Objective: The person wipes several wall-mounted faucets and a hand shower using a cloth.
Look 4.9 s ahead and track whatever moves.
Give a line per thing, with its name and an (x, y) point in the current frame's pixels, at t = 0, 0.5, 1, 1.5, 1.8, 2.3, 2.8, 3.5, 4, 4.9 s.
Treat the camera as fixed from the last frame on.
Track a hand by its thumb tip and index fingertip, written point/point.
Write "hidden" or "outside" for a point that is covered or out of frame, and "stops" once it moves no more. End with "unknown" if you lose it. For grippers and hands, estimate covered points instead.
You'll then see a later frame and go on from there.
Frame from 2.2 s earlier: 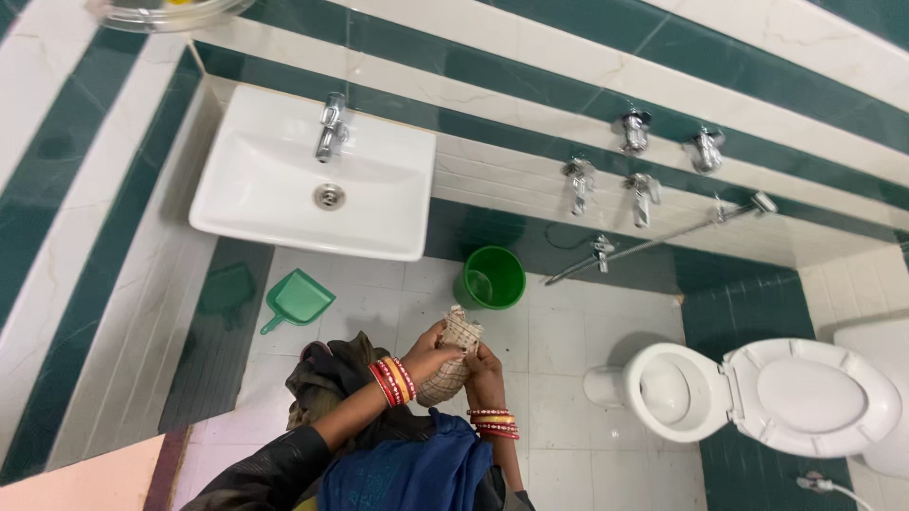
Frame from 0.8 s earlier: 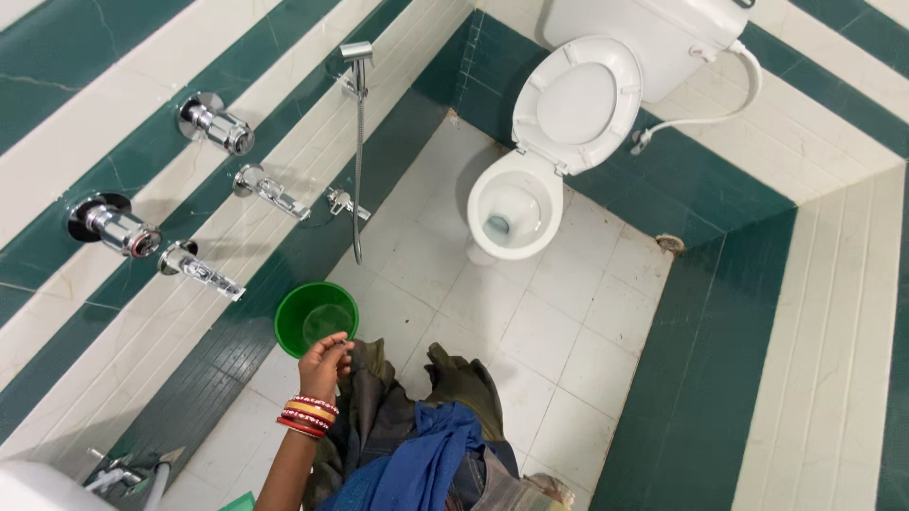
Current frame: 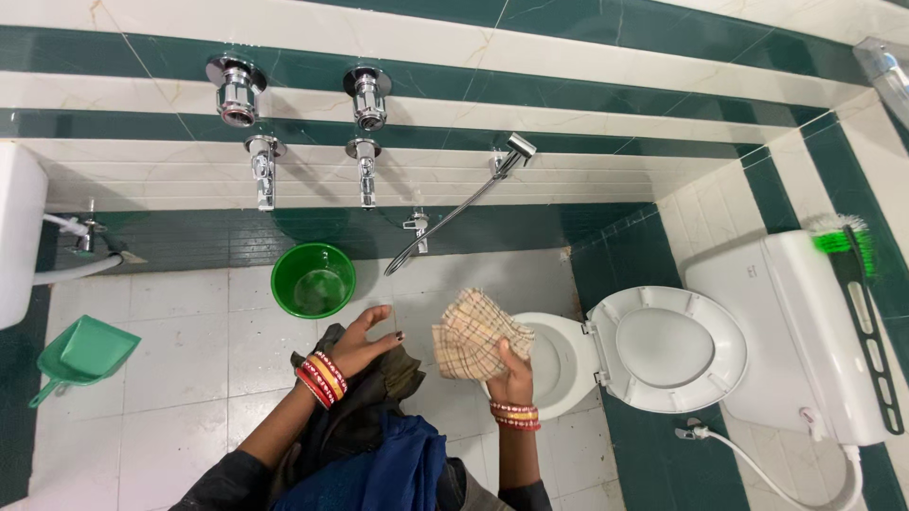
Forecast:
beige checkered cloth: (476, 336) (367, 277) (343, 210) (343, 63) (351, 63) (365, 67) (353, 58) (342, 52) (349, 53) (334, 83)
left hand: (398, 338)/(388, 308) (338, 287)/(349, 266) (302, 216)/(321, 167) (294, 77)/(250, 42) (307, 112)/(341, 106) (330, 102)/(325, 99) (371, 109)/(327, 83) (387, 120)/(350, 57) (321, 92)/(335, 98) (532, 158)/(552, 98)
right hand: (505, 342)/(495, 322) (465, 271)/(416, 259) (386, 229)/(396, 215) (380, 67)/(400, 36) (321, 94)/(326, 98) (363, 108)/(350, 86) (351, 120)/(350, 79) (319, 117)/(342, 73) (323, 115)/(319, 94) (330, 124)/(327, 103)

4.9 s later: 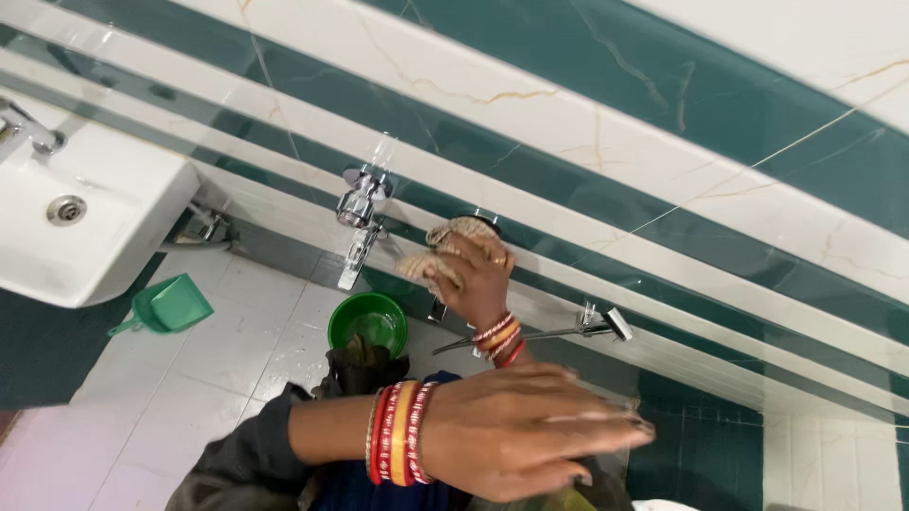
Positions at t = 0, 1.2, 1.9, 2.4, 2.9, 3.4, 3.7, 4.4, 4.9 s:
beige checkered cloth: (452, 247) (449, 227) (472, 253) (458, 225) (454, 264) (446, 227) (459, 233) (471, 228) (444, 244)
left hand: (572, 493)/(623, 436) (420, 208)/(410, 164) (412, 179)/(339, 131) (407, 175)/(337, 126) (401, 174)/(337, 121) (407, 173)/(339, 120) (405, 182)/(342, 130) (410, 176)/(348, 126) (410, 176)/(347, 127)
right hand: (434, 274)/(439, 257) (445, 249)/(442, 228) (469, 241)/(472, 238) (443, 246)/(499, 232) (478, 234)/(453, 224) (444, 239)/(469, 211) (450, 237)/(491, 239) (454, 237)/(503, 220) (449, 249)/(444, 227)

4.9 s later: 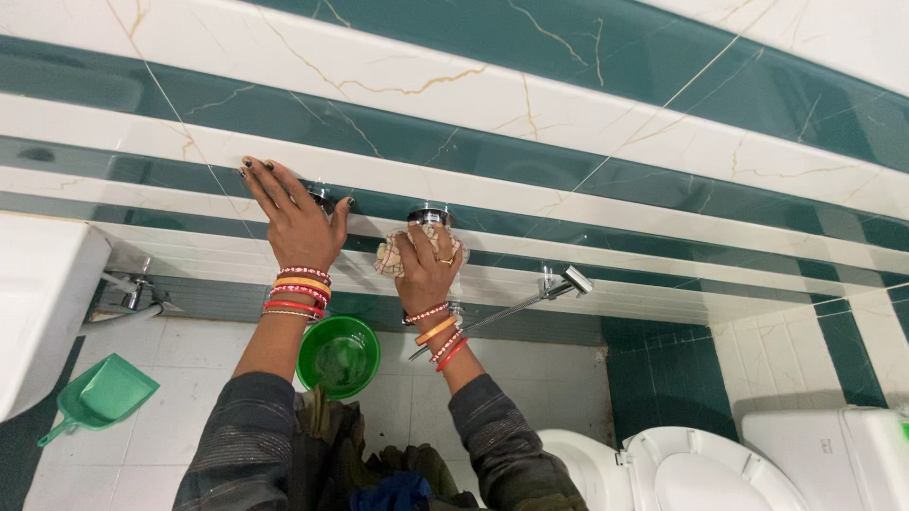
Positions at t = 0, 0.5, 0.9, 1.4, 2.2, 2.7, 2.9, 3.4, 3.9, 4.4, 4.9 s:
beige checkered cloth: (405, 254) (399, 252) (433, 202) (423, 237) (430, 257) (398, 262) (397, 265) (404, 271) (410, 267) (415, 238) (395, 269)
left hand: (349, 195)/(269, 161) (342, 189)/(265, 153) (333, 196)/(259, 155) (331, 193)/(261, 147) (328, 194)/(262, 150) (323, 197)/(257, 151) (323, 195)/(256, 149) (321, 196)/(253, 150) (321, 200)/(252, 157) (319, 202)/(252, 160) (320, 207)/(254, 167)
right hand: (409, 257)/(400, 238) (407, 265)/(393, 231) (411, 213)/(471, 190) (405, 224)/(434, 224) (392, 254)/(398, 231) (389, 241)/(411, 232) (397, 244)/(401, 240) (405, 240)/(409, 236) (449, 231)/(394, 223) (390, 255)/(433, 213) (384, 258)/(425, 234)

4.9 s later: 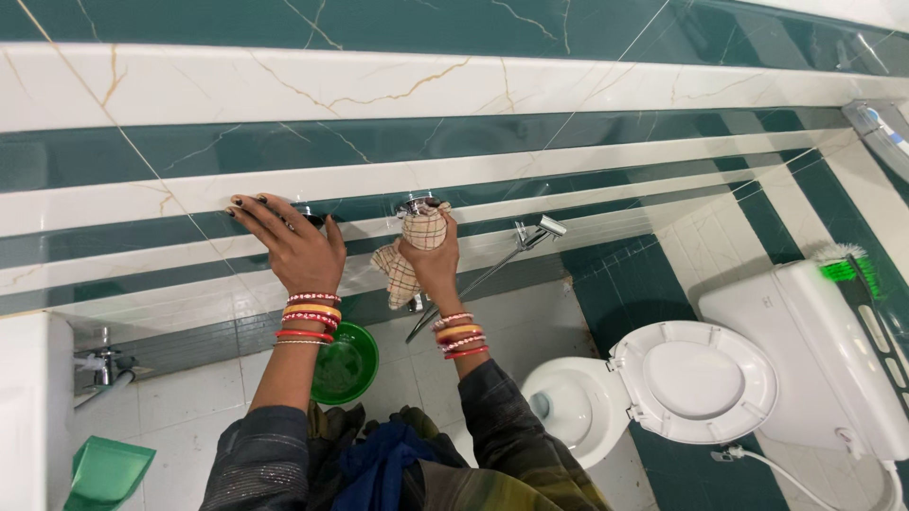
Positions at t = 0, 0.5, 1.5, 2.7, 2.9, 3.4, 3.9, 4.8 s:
beige checkered cloth: (412, 250) (407, 273) (409, 275) (418, 302) (426, 309) (432, 290) (414, 288) (427, 300)
right hand: (399, 243)/(428, 211) (385, 257)/(413, 255) (390, 263)/(397, 256) (410, 265)/(401, 264) (412, 295)/(409, 291) (423, 287)/(419, 272) (428, 246)/(411, 257) (429, 262)/(406, 275)

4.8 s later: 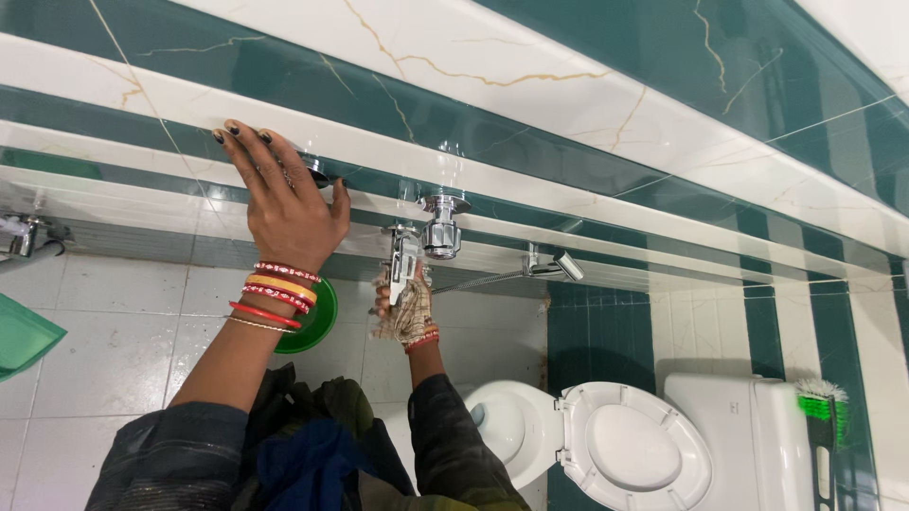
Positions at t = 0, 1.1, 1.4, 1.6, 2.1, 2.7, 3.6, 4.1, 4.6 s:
beige checkered cloth: (406, 305) (420, 281) (407, 286) (405, 274) (402, 288) (398, 286) (400, 297) (402, 330) (383, 232)
left hand: (331, 175)/(263, 128) (326, 183)/(270, 126) (325, 181)/(274, 131) (322, 183)/(270, 134) (324, 181)/(271, 130) (320, 178)/(270, 128) (328, 181)/(271, 129) (345, 187)/(268, 129) (83, 22)/(73, 39)
right hand: (423, 265)/(394, 271) (452, 236)/(424, 235) (430, 260)/(419, 250) (420, 246)/(416, 236) (428, 249)/(432, 237) (429, 256)/(429, 239) (423, 272)/(404, 260) (424, 295)/(414, 278) (372, 240)/(369, 241)

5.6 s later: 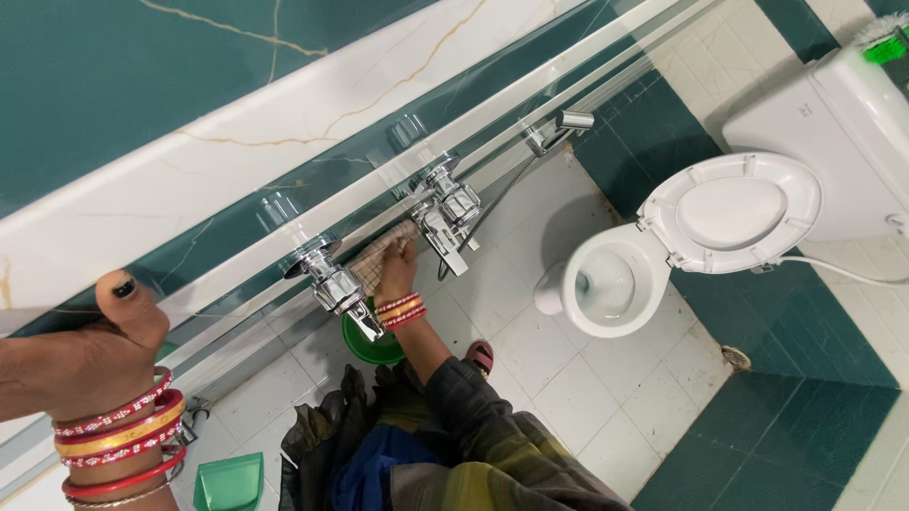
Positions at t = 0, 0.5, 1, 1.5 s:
beige checkered cloth: (379, 255) (377, 264) (398, 249) (391, 262)
left hand: (125, 298)/(46, 288) (126, 317)/(27, 312) (130, 313)/(56, 309) (129, 307)/(41, 306)
right hand: (392, 247)/(395, 235) (395, 248)/(402, 231) (398, 250)/(425, 226) (409, 239)/(406, 235)

